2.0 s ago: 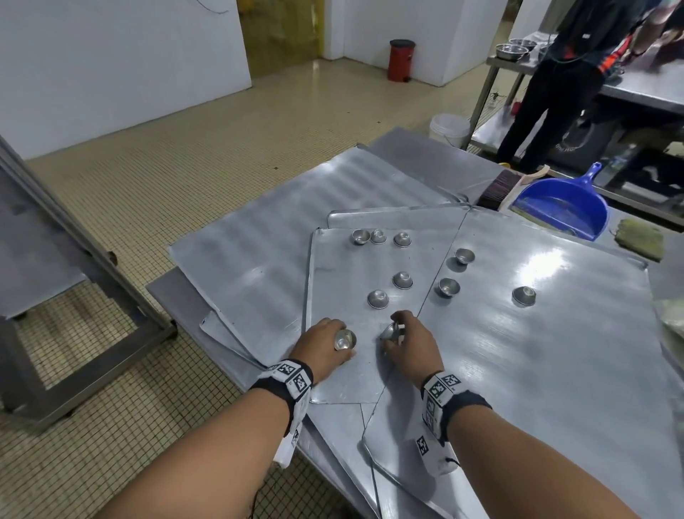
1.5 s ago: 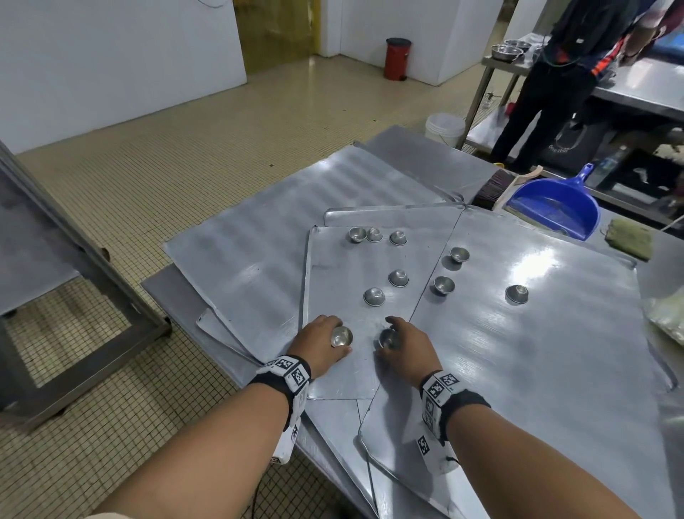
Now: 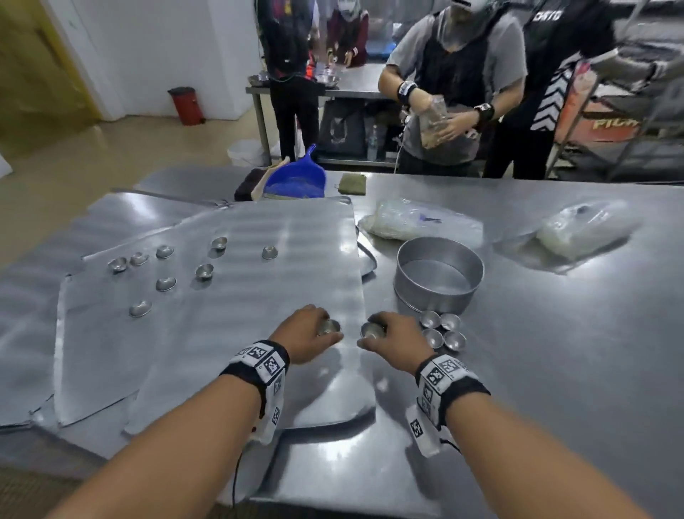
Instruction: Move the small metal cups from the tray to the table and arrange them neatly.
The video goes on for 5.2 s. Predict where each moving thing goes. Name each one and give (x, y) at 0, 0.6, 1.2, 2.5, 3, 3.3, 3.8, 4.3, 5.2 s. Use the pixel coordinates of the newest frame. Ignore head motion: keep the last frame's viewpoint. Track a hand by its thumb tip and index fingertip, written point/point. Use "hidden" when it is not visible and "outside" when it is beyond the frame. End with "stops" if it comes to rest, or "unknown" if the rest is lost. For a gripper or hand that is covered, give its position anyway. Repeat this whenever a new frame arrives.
small metal cup: (329, 327) (427, 356) (432, 368) (435, 360) stops
small metal cup: (372, 331) (461, 360) (465, 370) (461, 362) stops
left hand: (343, 332)/(330, 325) (444, 366)/(434, 348) (444, 372)/(437, 352) (447, 367)/(437, 351) (444, 369)/(435, 350) (443, 357)/(428, 338) (345, 327)/(330, 324) (199, 330)/(189, 327) (149, 315)/(148, 302)
right hand: (357, 342)/(368, 321) (449, 370)/(455, 352) (457, 382)/(463, 355) (457, 374)/(463, 354) (457, 375)/(464, 353) (466, 341)/(478, 344) (362, 302)/(370, 303) (227, 310)/(236, 305) (196, 286)/(200, 262)

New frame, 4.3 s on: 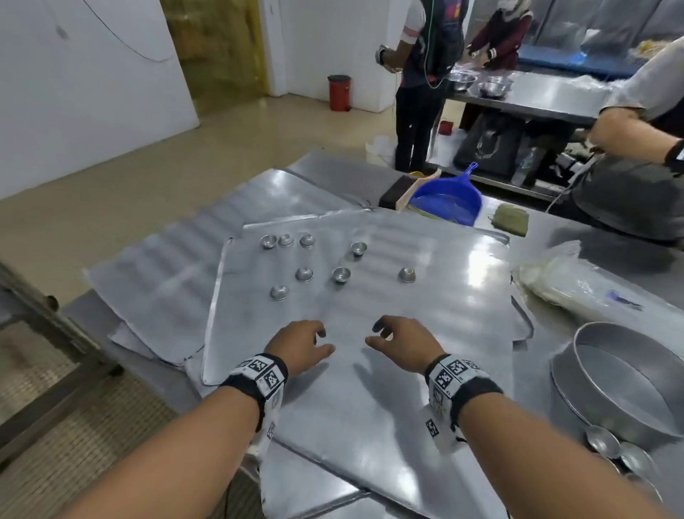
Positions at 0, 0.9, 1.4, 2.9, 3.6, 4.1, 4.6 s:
small metal cup: (279, 292) (285, 297) (281, 297) (321, 331) (531, 462) outside outside
small metal cup: (341, 275) (339, 275) (329, 288) (358, 347) (580, 483) outside outside
left hand: (334, 345)/(323, 335) (285, 302)/(286, 287) (286, 301)/(283, 284) (330, 345)/(322, 326) (545, 490)/(528, 453) outside outside
right hand: (368, 337)/(374, 332) (331, 287)/(339, 264) (325, 293)/(332, 286) (350, 352)/(357, 352) (563, 490)/(579, 459) outside outside

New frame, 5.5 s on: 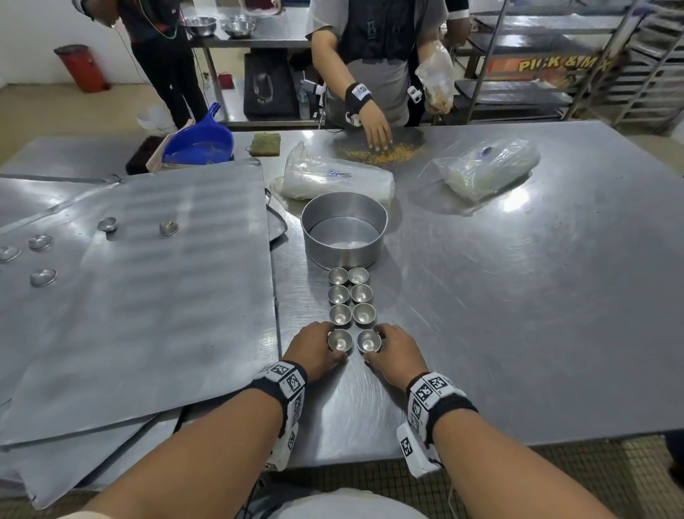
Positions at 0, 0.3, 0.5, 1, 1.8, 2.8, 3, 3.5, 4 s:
small metal cup: (43, 277) (43, 277) (43, 277) (43, 277) (43, 277) (43, 277) (43, 277) (49, 279) (62, 282)
small metal cup: (169, 228) (169, 228) (169, 228) (169, 228) (169, 228) (169, 228) (169, 228) (165, 234) (153, 251)
left hand: (347, 351)/(338, 340) (349, 349)/(341, 328) (348, 348)/(340, 329) (349, 345)/(341, 328) (280, 295)/(267, 292) (36, 284)/(27, 272) (44, 287)/(30, 272) (52, 285)/(45, 277) (67, 285)/(63, 273)
right hand: (366, 352)/(372, 332) (365, 347)/(369, 331) (365, 344)/(369, 332) (365, 345)/(367, 328) (300, 274)/(308, 271) (145, 235)/(156, 222) (156, 234)/(162, 216) (166, 238)/(164, 231) (149, 252)/(156, 245)

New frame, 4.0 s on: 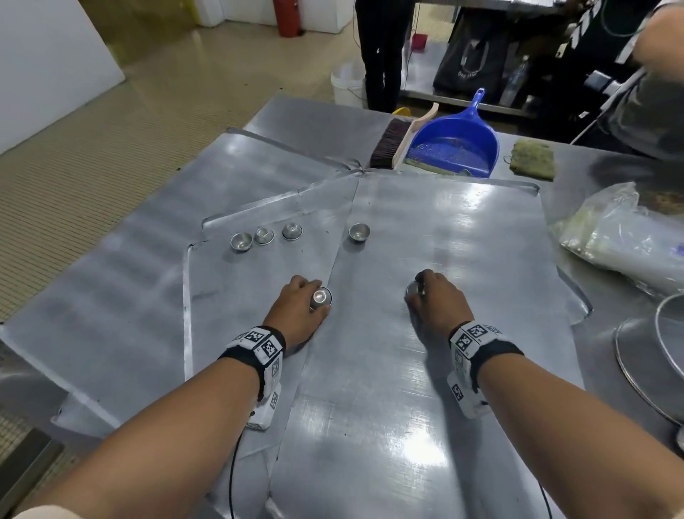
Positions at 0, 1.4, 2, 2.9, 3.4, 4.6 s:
small metal cup: (321, 297) (410, 391) (610, 512) outside outside outside
small metal cup: (415, 290) (483, 396) outside outside outside outside
left hand: (328, 306)/(320, 285) (429, 412)/(410, 374) outside/(608, 495) outside outside outside
right hand: (414, 292)/(419, 281) (465, 421)/(471, 392) outside/(682, 506) outside outside outside

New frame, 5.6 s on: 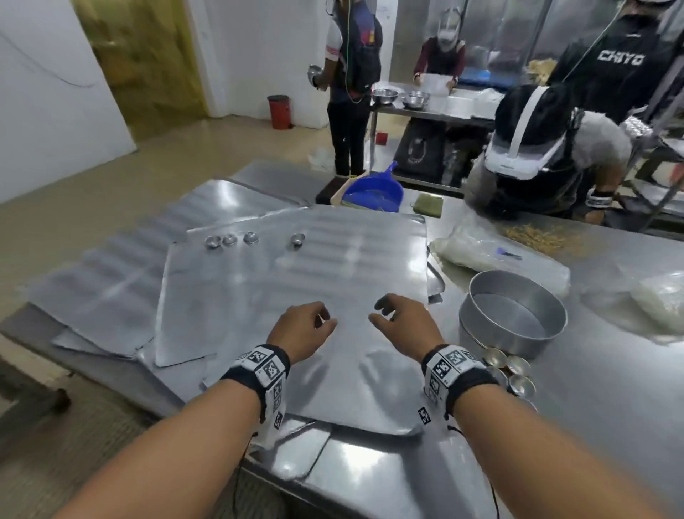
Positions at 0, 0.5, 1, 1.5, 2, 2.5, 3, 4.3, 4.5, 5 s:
small metal cup: (214, 242) (214, 242) (214, 242) (215, 241) (216, 245) (221, 249) (249, 261) (488, 479) (491, 495) (496, 495)
small metal cup: (297, 240) (297, 240) (297, 240) (297, 240) (285, 240) (272, 240) (282, 260) (543, 502) outside (532, 517)
left hand: (336, 319)/(327, 323) (219, 279)/(214, 277) (208, 256)/(202, 241) (219, 246)/(213, 230) (221, 249)/(216, 243) (228, 253)/(220, 246) (258, 265)/(253, 254) (496, 500)/(505, 463) (504, 514)/(509, 477) (503, 514)/(500, 475)
right hand: (370, 314)/(375, 308) (266, 269)/(274, 268) (250, 246)/(259, 242) (245, 243)/(251, 230) (274, 239)/(285, 225) (263, 246)/(274, 236) (269, 268)/(282, 261) (514, 501)/(532, 469) outside/(528, 489) outside/(534, 493)

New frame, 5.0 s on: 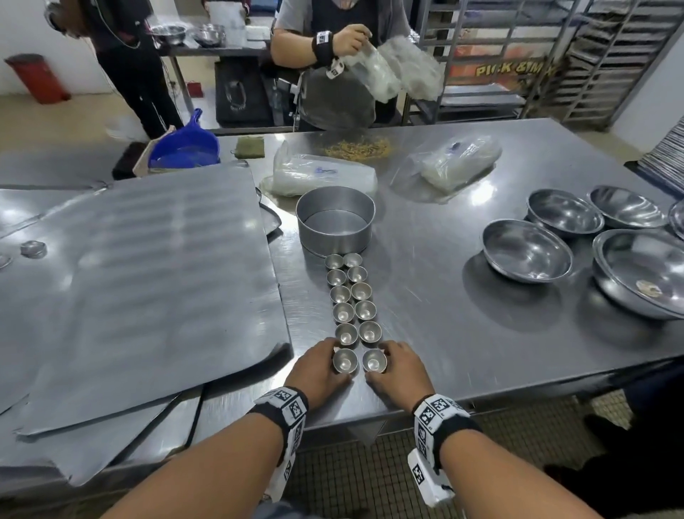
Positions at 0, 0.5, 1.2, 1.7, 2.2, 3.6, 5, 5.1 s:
small metal cup: (3, 260) (3, 260) (3, 260) (3, 260) (3, 260) (3, 260) (3, 274) (9, 275)
small metal cup: (33, 249) (33, 249) (33, 249) (33, 249) (33, 249) (33, 249) (50, 261) (61, 263)
left hand: (354, 371)/(348, 346) (351, 372)/(343, 347) (354, 367)/(344, 350) (356, 369)/(346, 352) (343, 344)/(327, 325) outside (10, 276)/(6, 267) (18, 277)/(13, 269)
right hand: (367, 372)/(377, 345) (371, 367)/(375, 345) (372, 364)/(377, 349) (371, 365)/(372, 348) (367, 316)/(372, 312) (9, 250)/(27, 239) (33, 269)/(51, 255) (42, 272)/(61, 258)

